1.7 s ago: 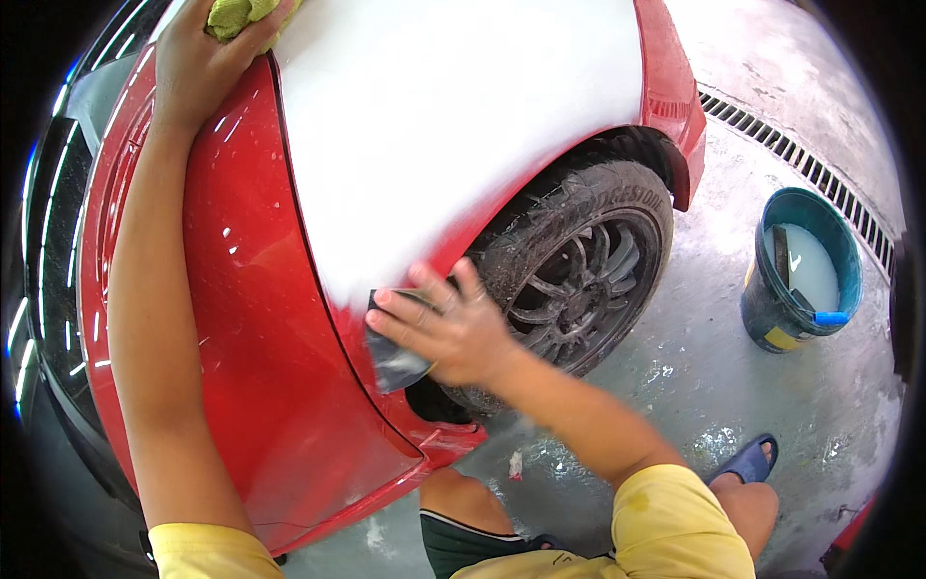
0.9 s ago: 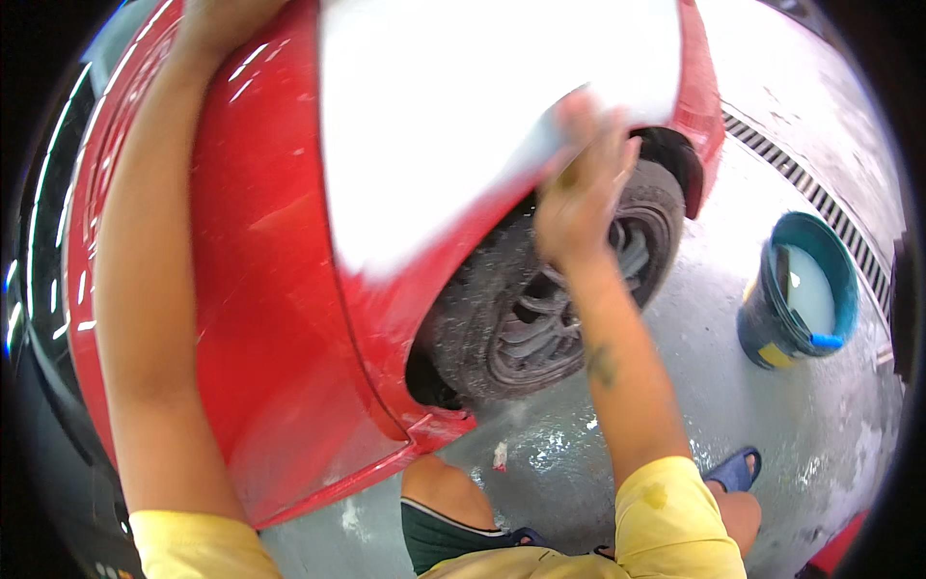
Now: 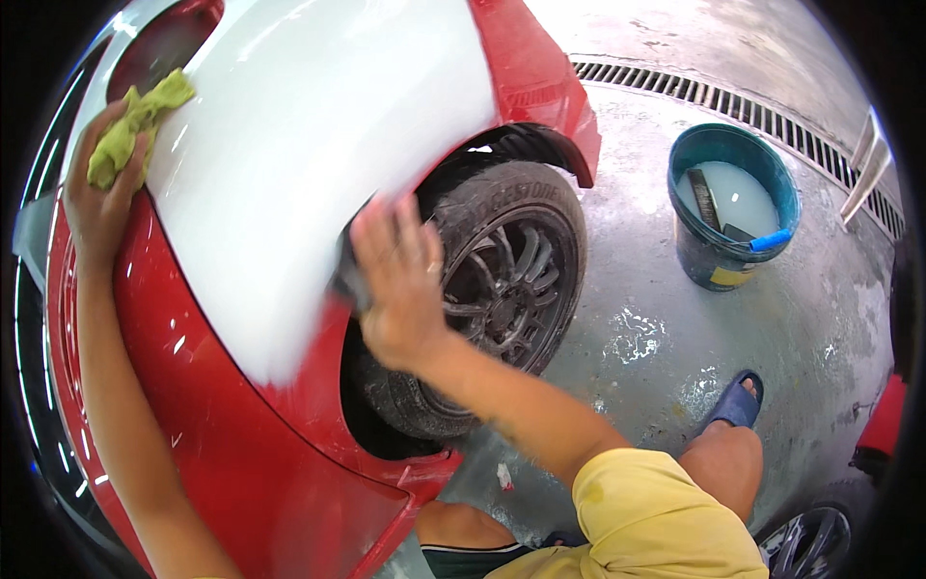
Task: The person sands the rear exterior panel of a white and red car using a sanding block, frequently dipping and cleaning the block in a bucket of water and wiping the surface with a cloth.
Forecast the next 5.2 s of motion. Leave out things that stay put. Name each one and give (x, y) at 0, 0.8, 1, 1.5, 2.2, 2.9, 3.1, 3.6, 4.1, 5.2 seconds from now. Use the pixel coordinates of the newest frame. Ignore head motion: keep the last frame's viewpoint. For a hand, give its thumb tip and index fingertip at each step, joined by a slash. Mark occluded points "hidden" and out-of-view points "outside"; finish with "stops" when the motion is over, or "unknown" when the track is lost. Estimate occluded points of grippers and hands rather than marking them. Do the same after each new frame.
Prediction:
dark sandpaper sanding block: (359, 261) (480, 89) (480, 43) (350, 288) (757, 203) (681, 189) (679, 190) (686, 197) (718, 328) (717, 275)
yellow-green cloth: (133, 124) (133, 115) (135, 118) (171, 103) (171, 114) (148, 124) (157, 111) (340, 112) (299, 313) hidden
teal bucket with blue handle grip: (731, 204) (731, 204) (731, 204) (731, 204) (731, 204) (730, 198) (730, 196) (738, 198) (744, 267) (745, 276)
left hand: (132, 137)/(122, 102) (135, 134)/(124, 101) (139, 132)/(126, 98) (141, 134)/(125, 99) (141, 141)/(124, 103) (145, 142)/(128, 97) (166, 129)/(159, 74) (356, 163)/(362, 150) (333, 340)/(332, 337) (714, 364)/(709, 354)
right hand: (382, 262)/(374, 195) (464, 109)/(480, 65) (474, 71)/(477, 29) (373, 291)/(317, 270) (757, 224)/(758, 227) (677, 214)/(697, 214) (675, 216)/(694, 216) (684, 220)/(700, 224) (721, 351)/(744, 344) (738, 267)/(724, 262)

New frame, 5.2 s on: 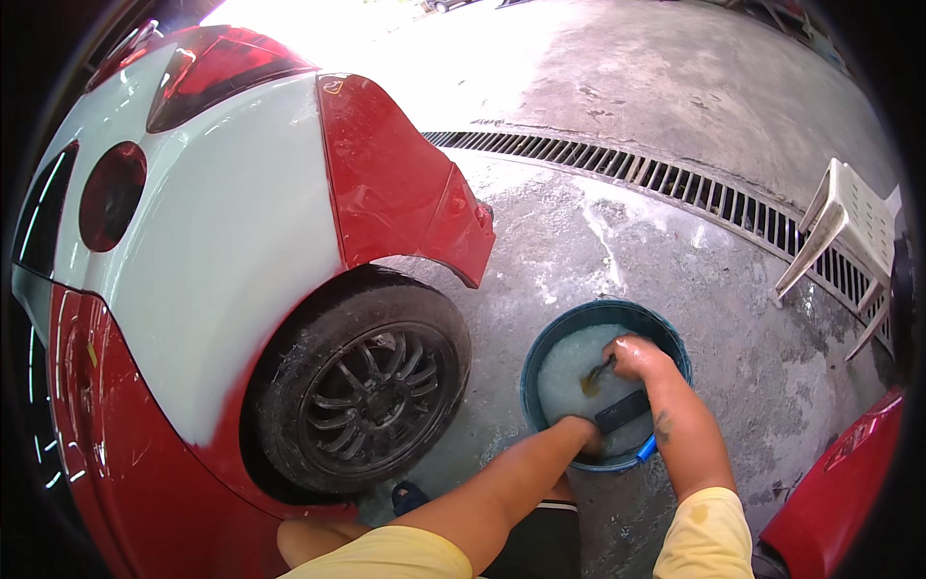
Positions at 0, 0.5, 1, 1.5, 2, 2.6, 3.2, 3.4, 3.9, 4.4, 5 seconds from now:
dark sandpaper sanding block: (598, 375) (631, 356) (644, 335) (179, 289) (170, 314) (193, 384) (140, 270) (192, 376) (524, 281) (626, 392) (611, 360)
yellow-green cloth: hidden (567, 358) (113, 275) (110, 325) (115, 317) (110, 310) (113, 308) (107, 316) (123, 315) (213, 322) (427, 345)
left hand: (591, 455)/(593, 443) (555, 382)/(580, 337) (114, 286)/(107, 255) (116, 335)/(99, 308) (118, 328)/(101, 299) (117, 324)/(98, 295) (117, 325)/(99, 289) (110, 321)/(94, 303) (149, 337)/(127, 309) (233, 360)/(228, 352) (449, 369)/(453, 352)
right hand: (621, 368)/(609, 362) (637, 358)/(633, 335) (653, 342)/(651, 329) (192, 310)/(175, 276) (190, 357)/(173, 315) (208, 415)/(183, 383) (154, 310)/(145, 265) (204, 410)/(179, 373) (543, 289)/(538, 262) (629, 400)/(628, 381) (626, 362)/(619, 349)

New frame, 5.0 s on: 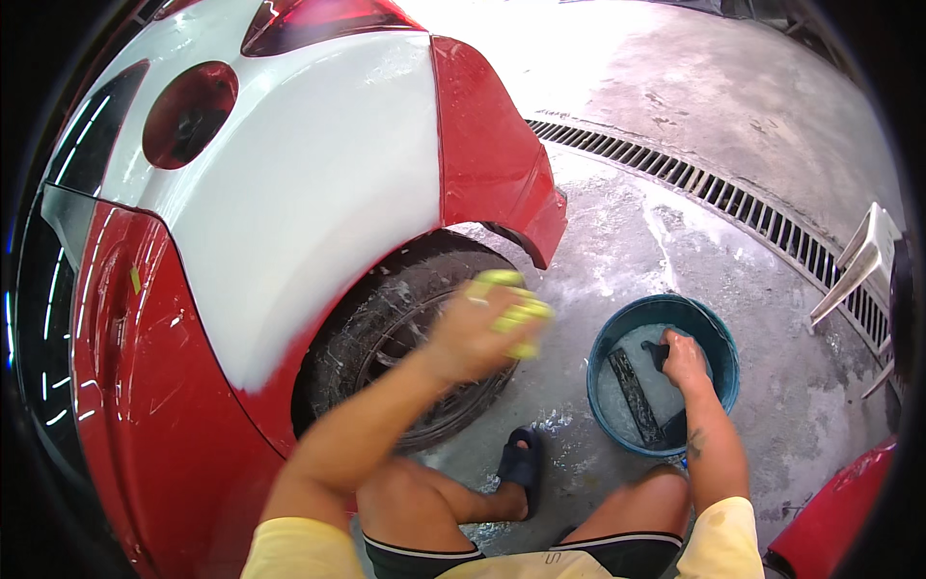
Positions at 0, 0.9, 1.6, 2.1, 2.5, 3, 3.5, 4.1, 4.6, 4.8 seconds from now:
dark sandpaper sanding block: (658, 353) (717, 363) (537, 556) (262, 360) (242, 307) (248, 338) (254, 254) (268, 246) (228, 238) (324, 107)
yellow-green cloth: (514, 310) (661, 403) (104, 201) (134, 187) (125, 198) (130, 194) (132, 192) (129, 202) stops
left hand: (531, 336)/(541, 318) (654, 420)/(665, 388) (101, 228)/(108, 183) (127, 212)/(140, 173) (125, 214)/(135, 178) (125, 214)/(134, 181) (126, 214)/(136, 179) (121, 230)/(134, 191) (124, 240)/(136, 199) (125, 248)/(135, 200)
right hand: (672, 356)/(667, 343) (715, 378)/(722, 369) (527, 558)/(551, 530) (232, 391)/(249, 353) (219, 349)/(229, 305) (230, 381)/(224, 338) (221, 298)/(242, 256) (228, 290)/(254, 246) (192, 282)/(215, 234) (285, 150)/(317, 107)

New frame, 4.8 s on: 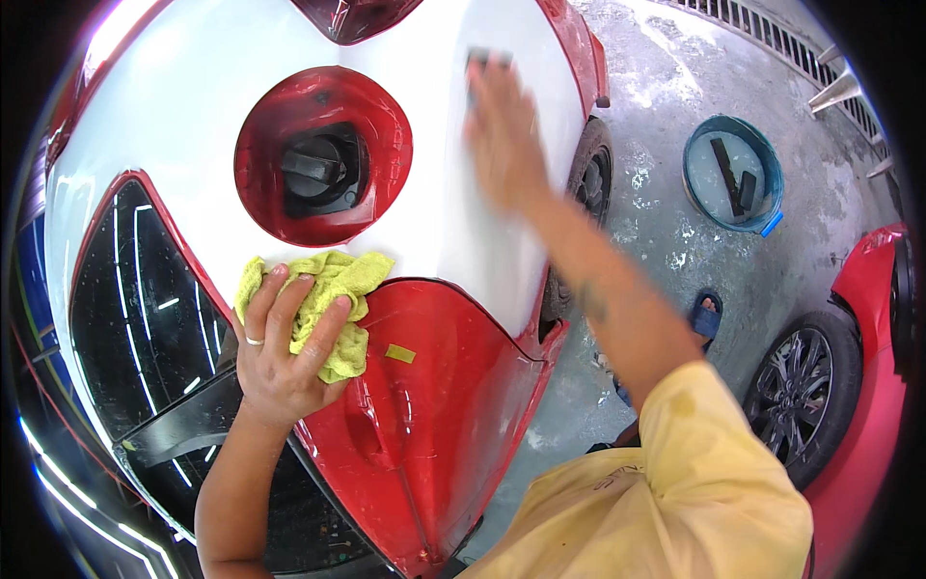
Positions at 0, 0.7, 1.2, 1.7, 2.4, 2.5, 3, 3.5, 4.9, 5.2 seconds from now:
dark sandpaper sanding block: (488, 69) (474, 81) (455, 84) (499, 111) (473, 59) (463, 135) (527, 139) (555, 83) (755, 208) (747, 116)
yellow-green cloth: (324, 304) (330, 316) (328, 321) (327, 325) (326, 323) (323, 322) (320, 324) (321, 310) (632, 227) (813, 165)
left hand: (344, 349)/(341, 299) (352, 359)/(352, 316) (351, 363)/(351, 321) (351, 368)/(347, 325) (352, 368)/(347, 322) (351, 368)/(347, 325) (346, 366)/(343, 323) (347, 353)/(344, 308) (653, 238)/(600, 214) (840, 185)/(787, 112)
right hand: (464, 126)/(474, 71) (448, 135)/(460, 78) (431, 123)/(445, 71) (470, 162)/(491, 105) (436, 112)/(462, 62) (438, 165)/(459, 104) (497, 178)/(521, 130) (538, 110)/(556, 75) (776, 187)/(735, 166) (780, 90)/(743, 121)

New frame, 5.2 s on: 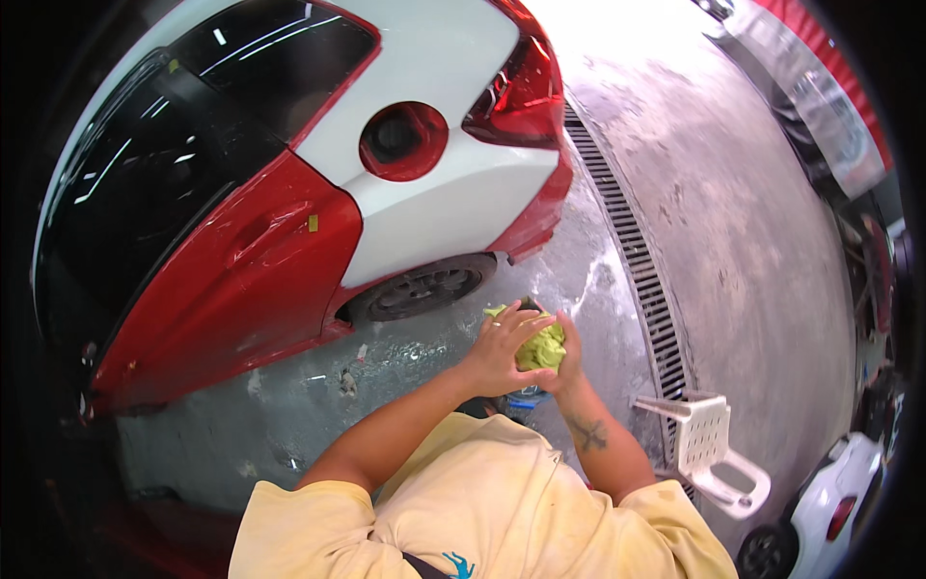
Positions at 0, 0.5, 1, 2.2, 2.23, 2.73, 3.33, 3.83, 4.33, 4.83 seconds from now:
dark sandpaper sanding block: (530, 307) (523, 288) (566, 276) (459, 196) (470, 191) (376, 234) (444, 190) (405, 222) (369, 258) (363, 260)
yellow-green cloth: (537, 345) (554, 307) (596, 264) (447, 71) (442, 68) (397, 66) (349, 102) (338, 117) stops
left hand: (540, 358)/(536, 309) (534, 282)/(536, 285) (564, 274)/(562, 285) (472, 179)/(447, 206) (486, 172)/(460, 199) (395, 199)/(371, 235) (453, 169)/(420, 199) (423, 197)/(395, 231) (378, 229)/(363, 262) (359, 228)/(358, 262)
right hand: (559, 314)/(527, 308) (565, 278)/(529, 281) (600, 234)/(569, 250) (455, 63)/(436, 72) (451, 59)/(431, 67) (410, 61)/(396, 59) (353, 93)/(348, 100) (349, 105)/(335, 114) stops

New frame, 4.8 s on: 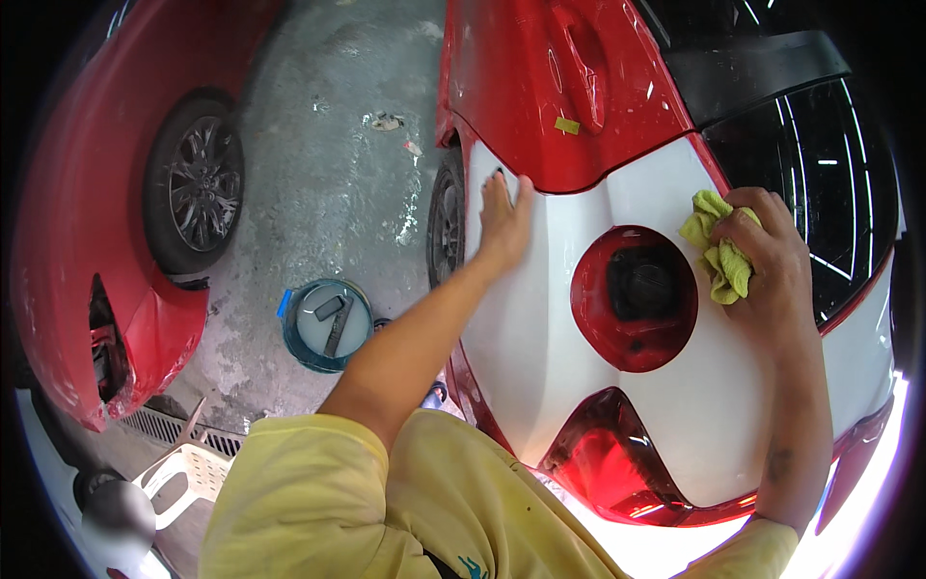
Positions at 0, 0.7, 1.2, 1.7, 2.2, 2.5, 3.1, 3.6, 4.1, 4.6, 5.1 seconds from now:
dark sandpaper sanding block: (498, 185) (494, 172) (471, 146) (478, 174) (496, 229) (488, 172) (529, 304) (532, 215) (489, 183) (524, 223) (480, 165)
left hand: (540, 197)/(500, 179) (519, 170)/(497, 162) (497, 141)/(485, 150) (506, 200)/(479, 178) (525, 269)/(494, 223) (529, 226)/(494, 184) (560, 348)/(530, 274) (571, 291)/(534, 221) (525, 205)/(491, 184) (569, 241)/(520, 204) (507, 154)/(479, 153)
right hand: (712, 265)/(725, 237) (715, 269)/(727, 241) (712, 270)/(725, 238) (732, 274)/(730, 240) (728, 275)/(727, 241) (716, 267)/(720, 230) (718, 276)/(722, 237) (715, 274)/(718, 236) (713, 276)/(717, 236) (711, 281)/(719, 240) (723, 281)/(722, 234)

